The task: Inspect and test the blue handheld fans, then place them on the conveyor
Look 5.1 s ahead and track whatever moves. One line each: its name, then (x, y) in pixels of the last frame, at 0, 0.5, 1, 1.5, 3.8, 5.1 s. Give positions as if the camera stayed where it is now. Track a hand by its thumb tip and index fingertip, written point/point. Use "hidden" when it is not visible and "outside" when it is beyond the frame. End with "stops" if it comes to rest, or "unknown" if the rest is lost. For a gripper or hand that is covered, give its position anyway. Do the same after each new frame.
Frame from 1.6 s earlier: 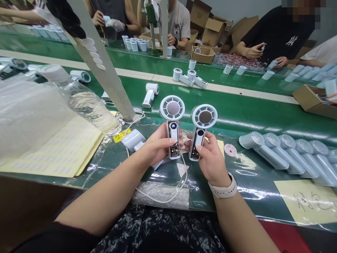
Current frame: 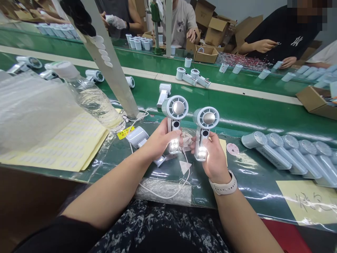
light blue handheld fan: (175, 123) (183, 129) (183, 133) (182, 131) (86, 235) (189, 178)
light blue handheld fan: (204, 131) (207, 134) (209, 140) (210, 137) hidden (217, 193)
left hand: (184, 131)/(178, 125) (178, 129)/(178, 127) (189, 147)/(188, 135) (179, 133)/(186, 124) (151, 223)/(148, 191) (182, 164)/(200, 160)
right hand: (201, 137)/(204, 135) (213, 133)/(199, 131) (213, 135)/(202, 142) (217, 135)/(207, 134) unknown

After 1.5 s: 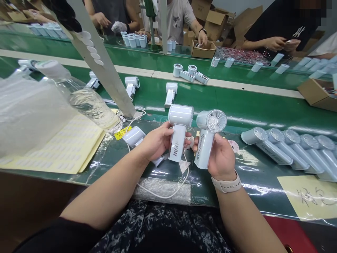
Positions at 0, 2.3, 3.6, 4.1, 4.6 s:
light blue handheld fan: (179, 129) (76, 232) (186, 175) (205, 227) (227, 182)
light blue handheld fan: (208, 135) hidden (213, 187) (212, 183) (225, 158)

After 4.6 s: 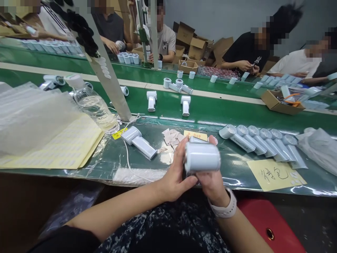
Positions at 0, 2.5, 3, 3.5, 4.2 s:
light blue handheld fan: (202, 158) (204, 126) stops
light blue handheld fan: (199, 141) (221, 131) stops
right hand: (195, 170)/(211, 136) (208, 138)/(210, 129) (210, 137)/(210, 129) (210, 136)/(214, 129) unknown

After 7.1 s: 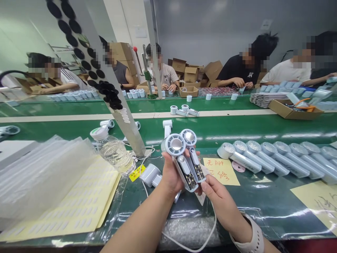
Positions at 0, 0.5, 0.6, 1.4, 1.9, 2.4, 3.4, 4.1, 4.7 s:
light blue handheld fan: (192, 151) (222, 158) (231, 165) (229, 169) (232, 172) (232, 174) (236, 172) (239, 175) (246, 176)
light blue handheld fan: (180, 158) (188, 152) (190, 150) (197, 157) (199, 159) (196, 158) (199, 162) (207, 172) (208, 170)
white charging cable: (199, 250) (195, 238) stops
right hand: (201, 180)/(200, 194) (214, 181)/(208, 167) (213, 183)/(215, 173) (222, 182)/(218, 175) (223, 186)/(220, 177) (226, 181)/(218, 176) (235, 173)/(223, 172) (241, 169)/(228, 170) (251, 169)/(236, 168)

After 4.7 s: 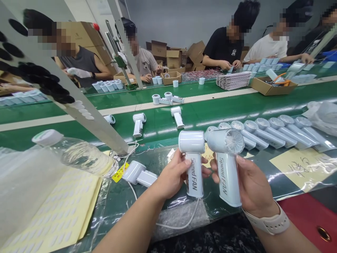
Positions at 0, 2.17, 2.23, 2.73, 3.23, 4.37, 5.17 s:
light blue handheld fan: (226, 162) (240, 176) (226, 178) (302, 155) (335, 142) hidden hidden
light blue handheld fan: (193, 159) (202, 232) (212, 205) (283, 158) (316, 145) hidden hidden
light blue handheld fan: (177, 116) (177, 116) (177, 116) (177, 116) (177, 116) (157, 109) (130, 158)
light blue handheld fan: (138, 124) (138, 124) (138, 124) (138, 124) (138, 124) (138, 124) (146, 154)
light blue handheld fan: (140, 175) (140, 175) (140, 175) (134, 167) (129, 159) (130, 172) (130, 172)
left hand: (193, 159)/(197, 154) outside/(193, 161) outside/(207, 163) unknown
right hand: (232, 151)/(218, 153) (248, 205)/(237, 146) (239, 243)/(224, 151) (298, 167)/(301, 141) (329, 150)/(335, 136) (171, 123)/(173, 118) (180, 160)/(183, 171)

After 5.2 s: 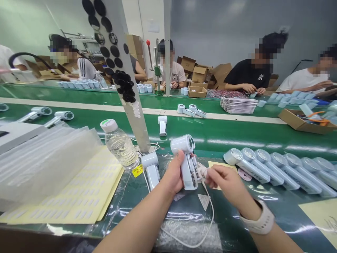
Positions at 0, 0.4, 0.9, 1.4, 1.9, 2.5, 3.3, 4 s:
light blue handheld fan: (192, 159) (203, 153) (197, 158) (201, 159) (208, 154) (263, 176) (254, 179) (253, 182)
light blue handheld fan: (185, 158) (179, 154) (181, 160) (178, 161) (180, 163) (191, 154) (195, 159) (195, 161)
white charging cable: (197, 246) (212, 250) (203, 248) outside outside (196, 243) stops
left hand: (180, 150)/(191, 157) (167, 152)/(187, 155) (166, 160)/(189, 166) (162, 158)/(186, 165) (170, 159)/(191, 156) (202, 162)/(201, 159) (212, 179)/(207, 165) (208, 173)/(203, 163)
right hand: (202, 173)/(202, 184) (194, 201)/(193, 201) (193, 191)/(195, 206) (199, 187)/(201, 203) (213, 187)/(211, 200) (229, 185)/(226, 175) (227, 189)/(218, 178) (229, 184)/(221, 185)

